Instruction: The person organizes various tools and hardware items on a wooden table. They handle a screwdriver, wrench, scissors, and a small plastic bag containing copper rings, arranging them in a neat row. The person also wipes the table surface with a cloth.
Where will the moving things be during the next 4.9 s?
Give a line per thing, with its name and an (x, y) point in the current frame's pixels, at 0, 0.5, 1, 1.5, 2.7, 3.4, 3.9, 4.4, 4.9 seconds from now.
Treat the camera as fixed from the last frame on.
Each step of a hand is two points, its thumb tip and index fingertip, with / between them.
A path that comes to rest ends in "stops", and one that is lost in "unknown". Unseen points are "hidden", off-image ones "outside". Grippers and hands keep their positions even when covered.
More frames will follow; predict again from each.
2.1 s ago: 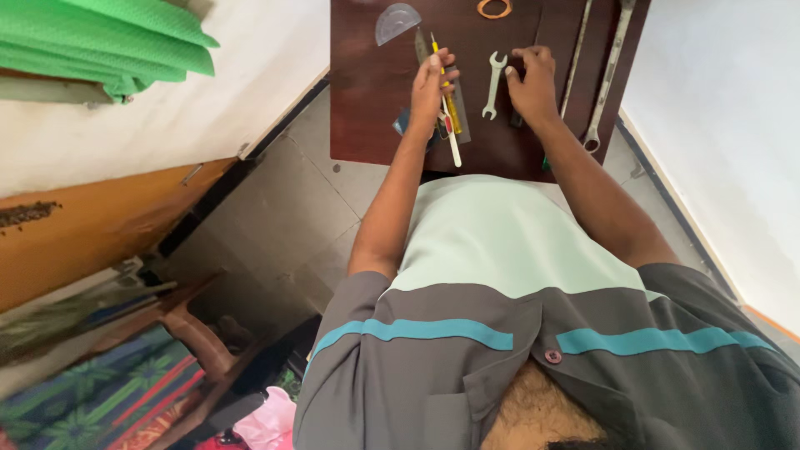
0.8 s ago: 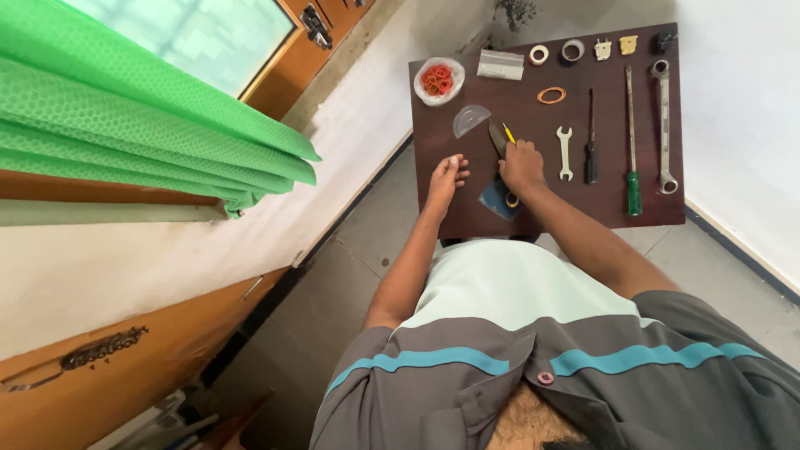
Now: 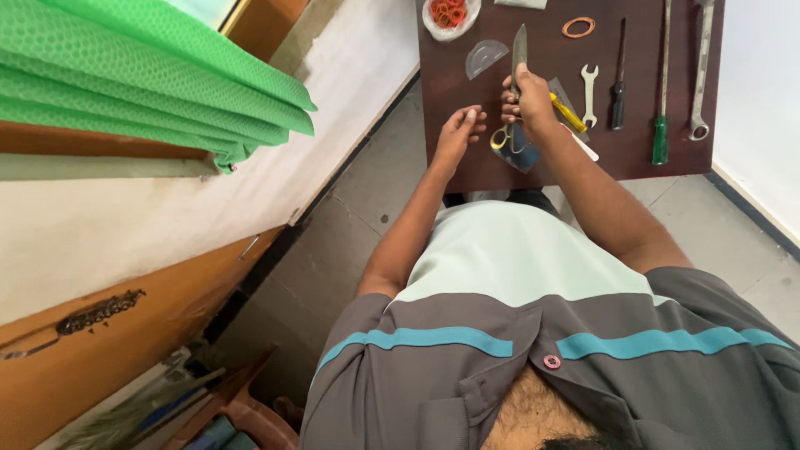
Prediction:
brass-handled scissors: (515, 91) (480, 98) (458, 109) (459, 105) (467, 96) stops
yellow-handled screwdriver: (560, 108) (560, 108) (560, 108) (560, 108) (560, 108) (560, 108) (560, 108) (573, 85) (585, 76)
yellow screwdriver shaft sleeve: (544, 82) (544, 82) (544, 82) (544, 82) (544, 82) (544, 82) (544, 82) (556, 72) (563, 56)
left hand: (472, 112)/(480, 109) (481, 123)/(482, 122) (462, 131)/(456, 117) (466, 133)/(458, 112) (446, 116)/(445, 108) (487, 101)/(487, 91) (531, 97)/(531, 82) (546, 96)/(546, 84) (555, 92)/(553, 85)
right hand: (524, 65)/(510, 85) (491, 83)/(472, 97) (469, 109)/(458, 107) (470, 107)/(460, 106) (481, 107)/(476, 103) (547, 78)/(546, 77) (591, 76)/(588, 74) (563, 112)/(570, 103) (575, 96)/(570, 95)

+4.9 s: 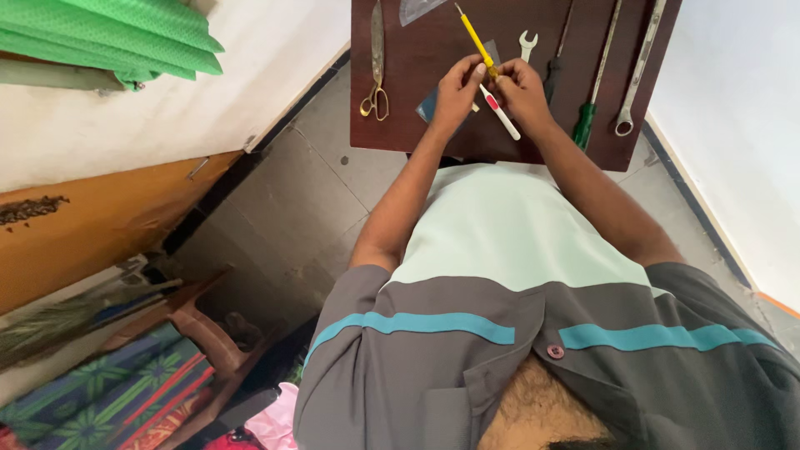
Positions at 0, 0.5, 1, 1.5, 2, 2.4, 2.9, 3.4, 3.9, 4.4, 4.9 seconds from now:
yellow-handled screwdriver: (491, 67) (483, 45) (492, 52) (488, 62) (493, 57) (481, 70) (534, 49) (544, 34) (499, 38) (517, 18) outside
yellow screwdriver shaft sleeve: (475, 37) (469, 8) (476, 20) (467, 33) (471, 19) (450, 36) outside (436, 68) (430, 85) (431, 93) (440, 65)
left hand: (481, 69)/(482, 60) (477, 37)/(486, 28) (482, 33)/(502, 33) (460, 18)/(478, 15) (478, 32)/(497, 37) (458, 47)/(476, 51) outside (434, 67)/(443, 62) (427, 69)/(438, 58) (432, 71)/(437, 53) (442, 59)/(447, 42)
right hand: (499, 77)/(496, 75) (494, 52)/(484, 61) (492, 58)/(488, 66) (484, 63)/(485, 83) (488, 58)/(482, 49) (475, 71)/(473, 62) (532, 26)/(518, 49) (551, 33)/(536, 32) (512, 76)/(500, 49) (512, 47)/(511, 34) (547, 13)/(546, 5)

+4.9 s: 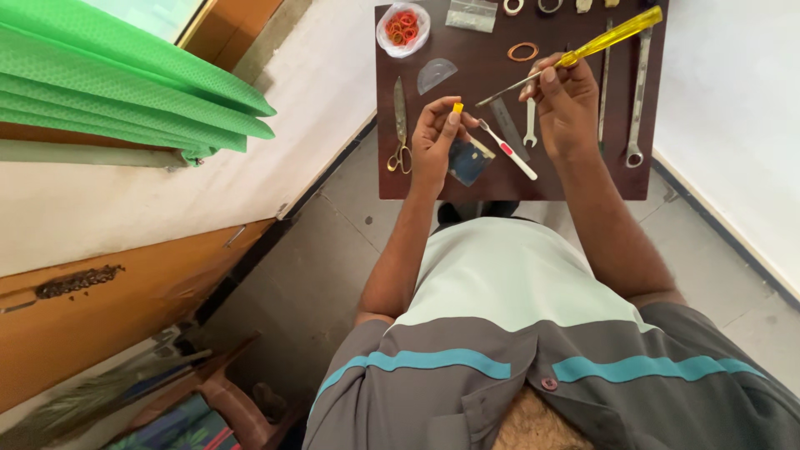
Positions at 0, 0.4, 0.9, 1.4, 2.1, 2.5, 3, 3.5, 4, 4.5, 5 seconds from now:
yellow-handled screwdriver: (566, 61) (562, 69) (556, 67) (551, 55) (541, 37) (488, 16) (496, 7) (481, 23) (521, 20) (506, 39) (486, 46)
yellow screwdriver shaft sleeve: (454, 120) (454, 128) (450, 124) (459, 114) (470, 111) (466, 96) (487, 86) (476, 90) (500, 121) (503, 152) (487, 156)
left hand: (455, 116)/(458, 101) (455, 115)/(460, 103) (445, 107)/(458, 98) (458, 111)/(458, 98) (472, 110)/(480, 97) (458, 88)/(476, 82) (480, 36)/(500, 48) (460, 49)/(485, 40) (493, 74)/(509, 55) (463, 84)/(533, 68) (439, 101)/(512, 80)
right hand: (547, 71)/(545, 65) (548, 74)/(543, 68) (545, 69)/(540, 64) (539, 62)/(533, 58) (521, 53)/(520, 51) (481, 25)/(485, 26) outside (498, 15)/(475, 26) outside/(525, 12) outside/(514, 43) (500, 3)/(488, 52)

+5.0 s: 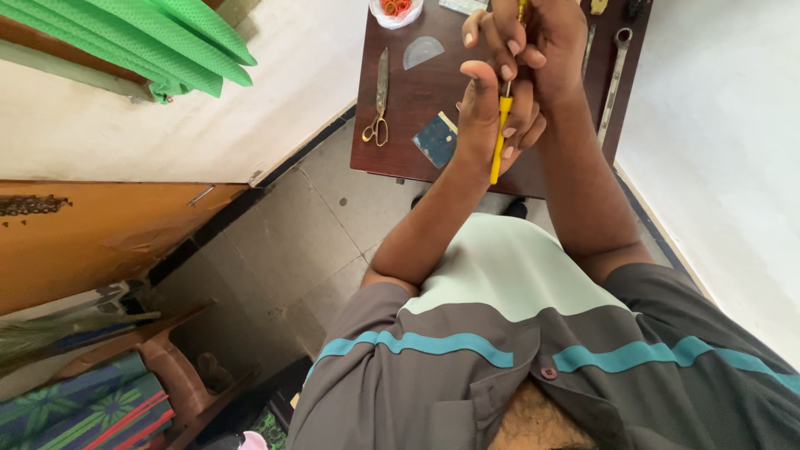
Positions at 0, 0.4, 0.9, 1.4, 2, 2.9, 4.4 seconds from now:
yellow-handled screwdriver: (519, 22) (509, 34) (508, 37) (542, 9) (507, 23) (494, 57) (493, 96)
yellow screwdriver shaft sleeve: (500, 139) (495, 149) (493, 146) (515, 95) (507, 123) (451, 107) (489, 65)
left hand: (462, 73)/(536, 65) (457, 82)/(511, 86) (453, 76)/(520, 77) (522, 44)/(544, 72) (466, 30)/(506, 93) (466, 63)/(510, 87) (448, 106)/(450, 94)
right hand: outside/(521, 29) outside/(511, 12) outside/(517, 17) outside outside (515, 27)/(508, 28) (494, 100)/(490, 93)

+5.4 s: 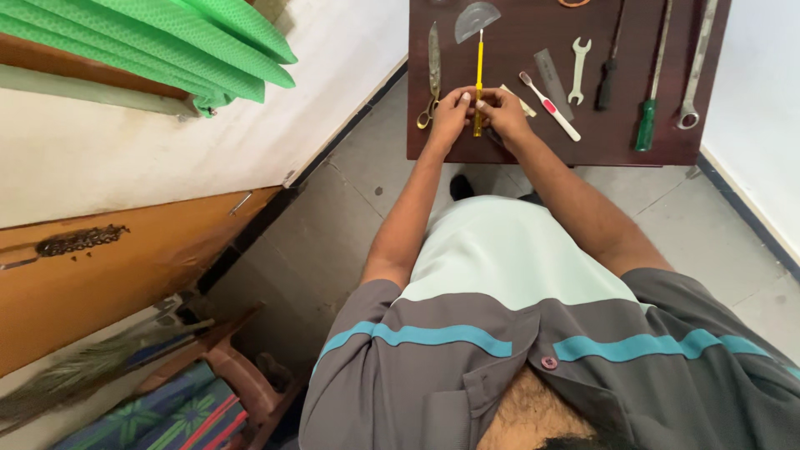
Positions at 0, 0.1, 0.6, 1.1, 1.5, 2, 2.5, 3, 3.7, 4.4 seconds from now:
yellow-handled screwdriver: (479, 87) (480, 85) (566, 70) (577, 75) (544, 83) (593, 81) (589, 75) (541, 88) (524, 88) (525, 84)
yellow screwdriver shaft sleeve: (480, 63) (483, 59) (556, 44) (577, 48) (541, 58) (580, 59) (583, 51) (529, 68) (524, 65) (523, 62)
small open-ended wrench: (579, 71) (579, 71) (579, 71) (598, 81) (539, 92) (502, 94) stops
black-handled screwdriver: (612, 58) (612, 58) (612, 58) (612, 58) (612, 58) (612, 58) (612, 58) (612, 58) (612, 58) (571, 68)
white and red toothbrush: (550, 106) (550, 106) (550, 106) (550, 106) (504, 126) (479, 127) stops
short metal ruler: (554, 85) (554, 85) (554, 85) (554, 85) (516, 101) (477, 111) stops
small blue plastic packet: (512, 110) (512, 110) (512, 110) (512, 110) (478, 136) (451, 132) stops
left hand: (467, 95)/(477, 91) (468, 94)/(477, 91) (507, 92)/(514, 88) (548, 92)/(550, 87) (518, 97)/(518, 89) (564, 99)/(569, 91) (553, 102)/(560, 97) (519, 101)/(522, 93) (511, 93)/(515, 85) (529, 105)/(529, 74)
right hand: (478, 102)/(476, 95) (480, 98)/(479, 92) (561, 81)/(568, 71) (571, 85)/(575, 77) (542, 94)/(545, 87) (578, 86)/(592, 86) (578, 80)/(586, 77) (539, 91)/(541, 85) (521, 94)/(533, 99) (555, 102)/(569, 81)

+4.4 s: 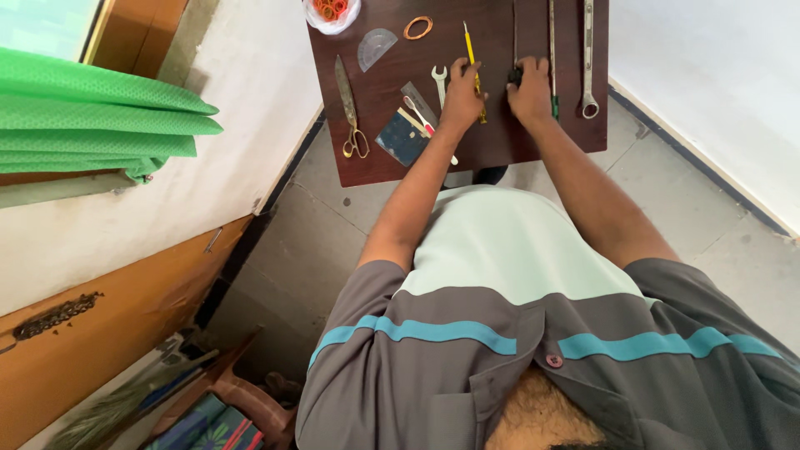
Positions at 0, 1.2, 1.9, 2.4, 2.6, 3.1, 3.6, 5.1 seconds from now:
long green-handled screwdriver: (552, 50) (553, 61) (539, 64) (539, 62) (539, 62) (539, 62) (539, 62) (528, 70)
long ring spanner: (589, 40) (589, 40) (589, 40) (589, 40) (588, 33) (584, 29) (583, 44) (573, 51)
left hand: (484, 94)/(478, 62) (506, 96)/(503, 61) (508, 101)/(504, 63) (506, 99)/(503, 61) (509, 98)/(502, 60) (511, 97)/(502, 58) (485, 76)/(477, 51) (532, 103)/(533, 71)
right hand: (510, 87)/(520, 63) (546, 67)/(559, 57) (536, 68)/(544, 66) (555, 52)/(567, 47) (574, 51)/(591, 36) (578, 58)/(590, 38) (593, 23)/(601, 16) (560, 58)/(580, 39)

